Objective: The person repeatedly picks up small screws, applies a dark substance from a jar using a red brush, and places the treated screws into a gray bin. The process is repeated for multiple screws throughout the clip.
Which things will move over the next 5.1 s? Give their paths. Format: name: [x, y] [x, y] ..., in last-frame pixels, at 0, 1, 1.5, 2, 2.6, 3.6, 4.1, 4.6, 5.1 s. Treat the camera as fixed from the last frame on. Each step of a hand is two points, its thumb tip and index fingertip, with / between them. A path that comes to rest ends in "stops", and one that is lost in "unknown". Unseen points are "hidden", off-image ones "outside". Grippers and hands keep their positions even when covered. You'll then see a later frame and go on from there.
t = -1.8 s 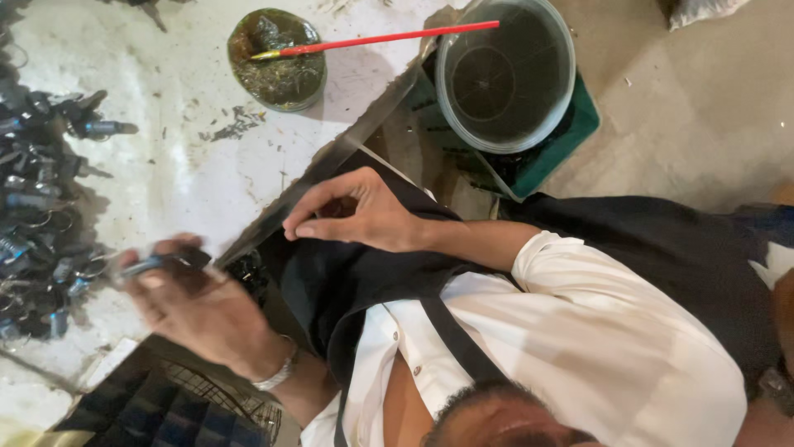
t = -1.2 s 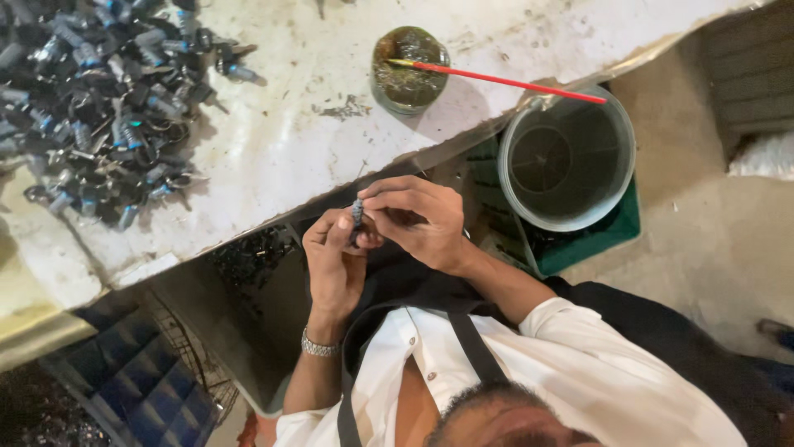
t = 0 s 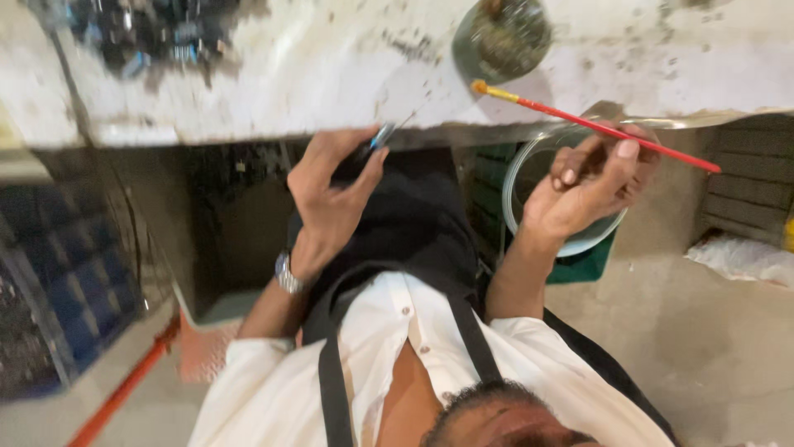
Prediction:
red paintbrush: [595, 127] [590, 111] [581, 87] stops
small gray and blue lock cylinder with key: [380, 138] [355, 154] hidden hidden hidden hidden hidden hidden hidden
small gray and blue lock cylinder with key: hidden hidden hidden hidden [373, 132] [378, 128] [407, 133] [410, 147] [391, 139]
left hand: [380, 150]/[369, 126] [348, 160]/[334, 140] unknown
right hand: [630, 145]/[627, 134] [626, 131]/[620, 125] [468, 131]/[469, 125] [409, 146]/[410, 109] [424, 128]/[423, 116] [426, 139]/[430, 133] [421, 141]/[429, 131] [418, 156]/[427, 148] [571, 108]/[591, 85]

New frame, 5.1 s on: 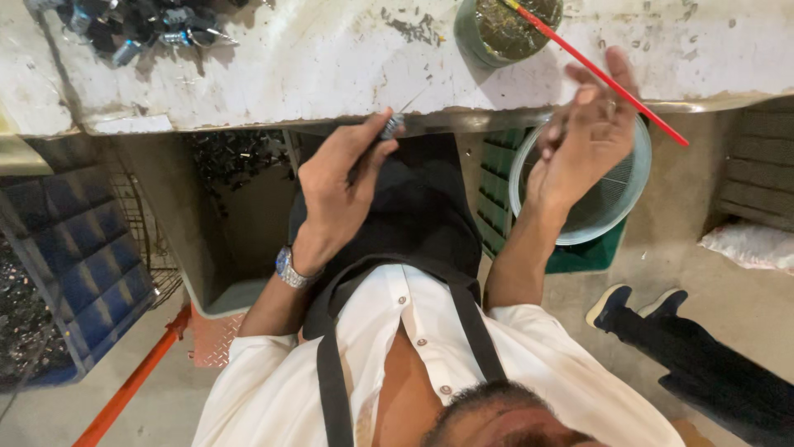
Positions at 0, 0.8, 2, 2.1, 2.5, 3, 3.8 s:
red paintbrush: [595, 71] [519, 114] [603, 68] stops
small gray and blue lock cylinder with key: hidden hidden hidden hidden [359, 84] [382, 119] [411, 128]
left hand: [392, 143]/[385, 111] [403, 127]/[388, 101] unknown
right hand: [585, 90]/[607, 65] [578, 123]/[564, 112] [435, 110]/[442, 80] [425, 110]/[431, 71] [464, 89]/[465, 82] [443, 126]/[446, 117] [425, 124]/[437, 115]

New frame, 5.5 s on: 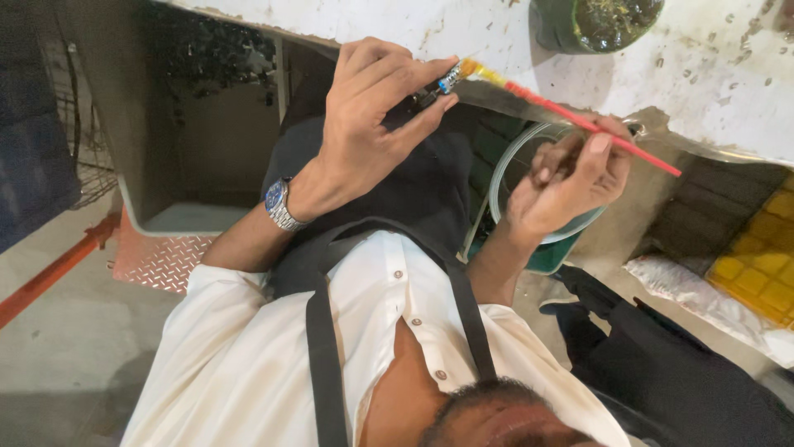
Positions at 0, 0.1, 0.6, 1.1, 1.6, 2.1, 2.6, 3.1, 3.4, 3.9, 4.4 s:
red paintbrush: [571, 117] [651, 107] [678, 92] [678, 92] [678, 92] [678, 92] [700, 126] [568, 146] [566, 145] [659, 92] [657, 79]
small gray and blue lock cylinder with key: [445, 82] [420, 80] hidden hidden hidden hidden hidden hidden hidden hidden hidden
small gray and blue lock cylinder with key: hidden hidden hidden hidden [460, 111] [471, 116] [472, 112] [449, 100] [446, 96] hidden hidden
left hand: [443, 103]/[446, 63] [412, 91]/[410, 54] unknown
right hand: [614, 140]/[608, 126] [662, 139]/[664, 123] [535, 91]/[542, 82] [486, 68]/[505, 51] [474, 112]/[489, 110] [476, 120]/[498, 119] [691, 144]/[696, 121] [599, 163]/[592, 151] [602, 158]/[597, 146] [644, 99]/[649, 82] [363, 83]/[359, 34]

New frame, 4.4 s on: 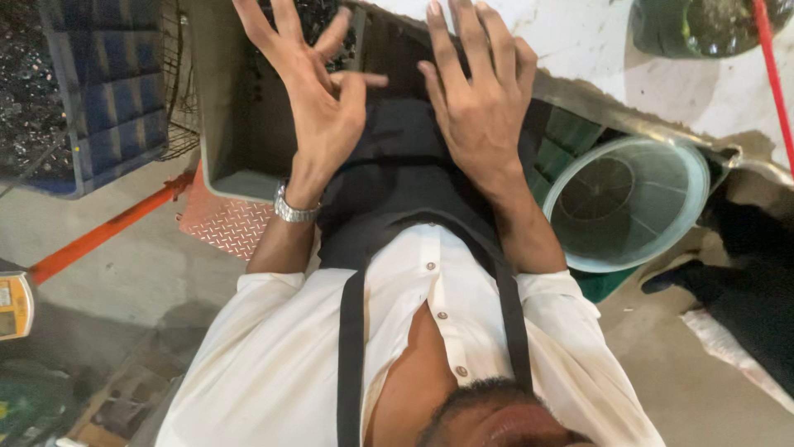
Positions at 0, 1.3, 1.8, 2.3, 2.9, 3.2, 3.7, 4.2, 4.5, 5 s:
black cloth rag: hidden hidden hidden outside [464, 17] [645, 7] [567, 57] [454, 61] [444, 60] [632, 60]
left hand: [356, 58]/[243, 10] [379, 61]/[336, 71] unknown
right hand: [434, 72]/[439, 19] [453, 52]/[435, 12] [444, 54]/outside [350, 48]/outside [475, 11]/outside outside [594, 21]/outside [443, 100]/[463, 50] [469, 28]/[494, 57] [714, 26]/[634, 30]

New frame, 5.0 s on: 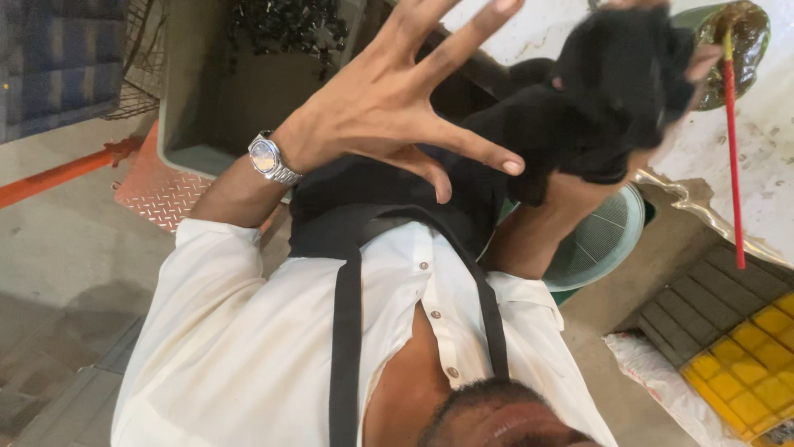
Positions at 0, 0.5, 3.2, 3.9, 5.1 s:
red paintbrush: [733, 149] [733, 149] [733, 149] [733, 149] [739, 212]
black cloth rag: [608, 97] [502, 169] hidden hidden hidden
small gray and blue lock cylinder with key: hidden hidden hidden [525, 127] [529, 96]
left hand: [423, 190]/[501, 156] [464, 186]/[511, 128] unknown
right hand: [676, 80]/[613, 71] [493, 153]/[518, 97] [480, 109]/[509, 68] [534, 146]/[556, 145] [734, 237]/[734, 215]

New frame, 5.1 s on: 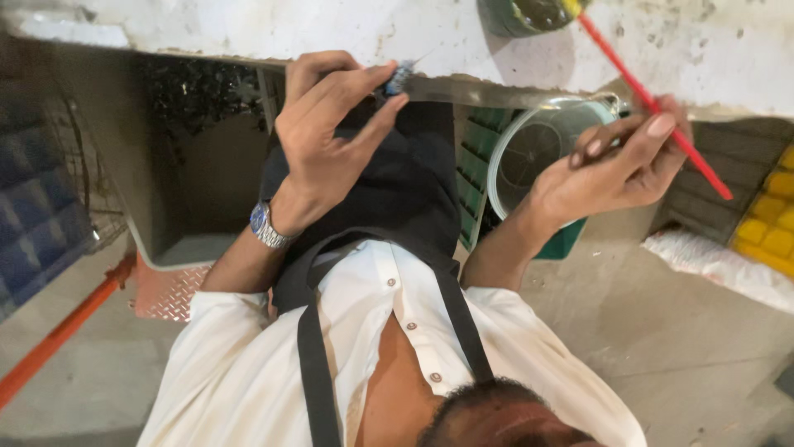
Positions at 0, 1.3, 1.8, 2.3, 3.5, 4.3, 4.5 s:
red paintbrush: [648, 99] [616, 57] stops
right hand: [662, 121]/[656, 98] [352, 58]/outside [335, 102]/[394, 3] [415, 64]/[418, 9] [417, 94]/[428, 83] [489, 84]/[505, 79] [603, 85]/[616, 66]

